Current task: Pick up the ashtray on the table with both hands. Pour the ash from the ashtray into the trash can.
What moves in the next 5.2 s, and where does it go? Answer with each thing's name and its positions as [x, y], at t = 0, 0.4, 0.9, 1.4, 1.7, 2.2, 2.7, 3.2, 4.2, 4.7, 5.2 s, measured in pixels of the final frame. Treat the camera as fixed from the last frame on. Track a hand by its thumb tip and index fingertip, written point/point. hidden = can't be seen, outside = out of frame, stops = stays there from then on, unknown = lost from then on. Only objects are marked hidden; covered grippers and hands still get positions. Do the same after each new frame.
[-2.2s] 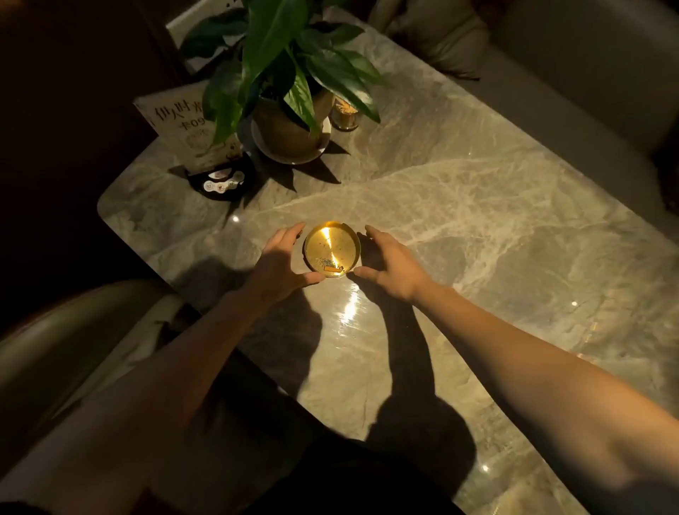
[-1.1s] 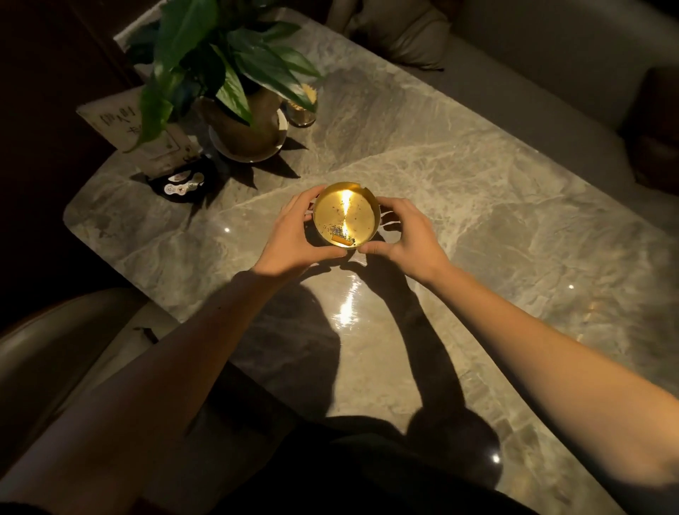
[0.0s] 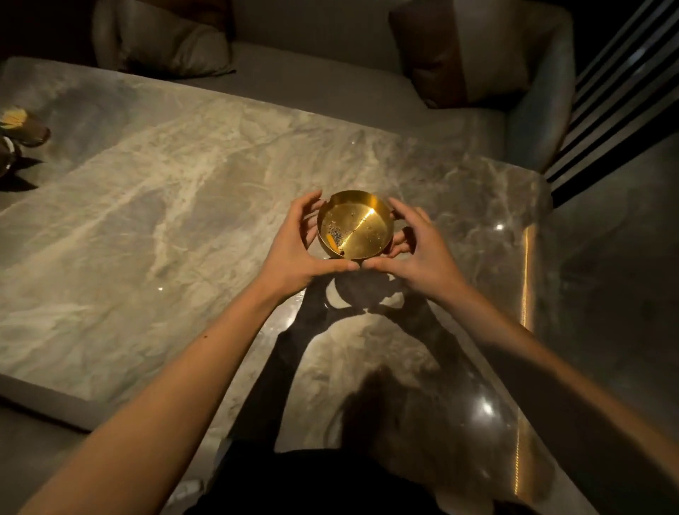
round gold metal ashtray: [355, 225] [393, 221] [419, 220] [592, 263] [652, 274] [631, 314] [597, 331] [541, 348] [498, 351] [490, 350] [485, 349]
left hand: [358, 274]/[327, 199] [383, 267]/[367, 198] [412, 265]/[399, 200] [596, 309]/[552, 241] [661, 319]/[615, 255] [644, 342]/[602, 293] [605, 351]/[596, 323] [551, 358]/[534, 344] [497, 350]/[489, 348] [497, 344]/[478, 347] [482, 343]/[478, 350]
right hand: [363, 265]/[386, 198] [412, 264]/[426, 211] [447, 257]/[459, 202] [616, 298]/[620, 245] [676, 312]/outside [653, 341]/[650, 311] [611, 349]/[605, 329] [556, 360]/[549, 349] [511, 354]/[509, 353] [499, 351]/[494, 354] [496, 354]/[495, 354]

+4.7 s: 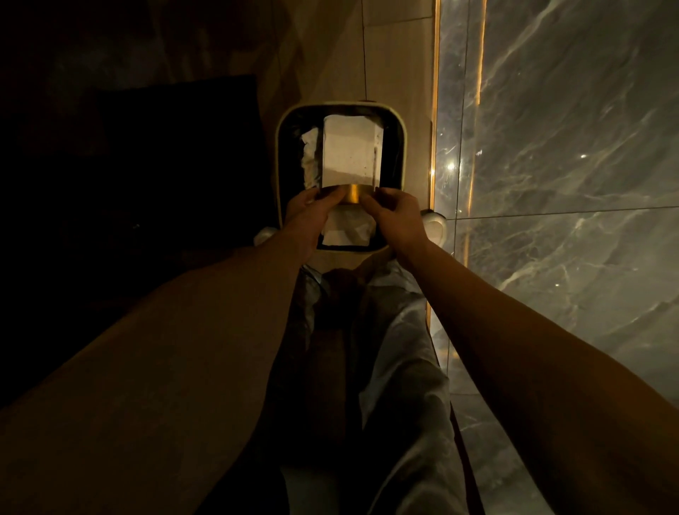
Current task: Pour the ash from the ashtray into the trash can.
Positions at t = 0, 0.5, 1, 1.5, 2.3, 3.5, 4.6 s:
left hand: [350, 185]/[339, 188] [336, 183]/[337, 196] [334, 177]/[331, 185] [365, 225]/[326, 165] [368, 221]/[338, 154] [372, 228]/[345, 174] [375, 221]/[346, 172]
right hand: [361, 195]/[364, 198] [362, 199]/[374, 192] [370, 207]/[373, 184] [366, 193]/[368, 180] [373, 190]/[382, 159] [358, 204]/[349, 165] [358, 188]/[348, 148]

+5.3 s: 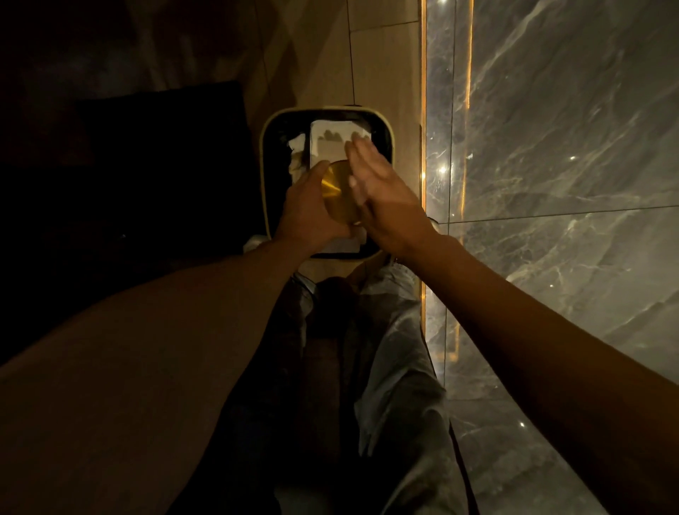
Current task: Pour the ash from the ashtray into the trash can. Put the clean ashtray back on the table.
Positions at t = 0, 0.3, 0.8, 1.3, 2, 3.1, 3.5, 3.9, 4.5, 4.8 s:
round gold metal ashtray: [345, 191] [358, 184] [366, 188] [428, 157] hidden hidden hidden hidden hidden hidden
left hand: [365, 228]/[332, 170] [373, 217]/[342, 170] [347, 158]/[353, 172] [374, 114]/[373, 79] unknown
right hand: [349, 183]/[349, 151] [383, 174]/[375, 158] [409, 169]/[394, 160] [546, 133]/[518, 109] unknown

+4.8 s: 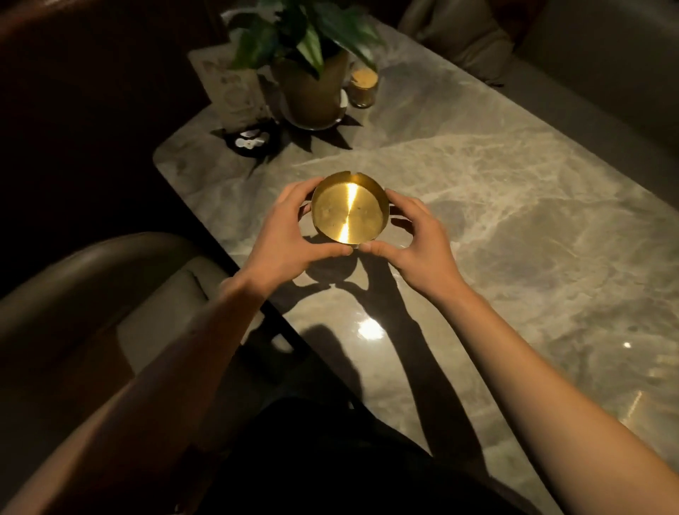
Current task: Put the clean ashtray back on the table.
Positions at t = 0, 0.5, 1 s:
round gold metal ashtray: [350, 208] [224, 170] [205, 166]
left hand: [350, 253]/[326, 182] [226, 202]/[200, 154] [214, 195]/[187, 160]
right hand: [358, 247]/[381, 191] [232, 196]/[247, 153] [216, 188]/[228, 152]

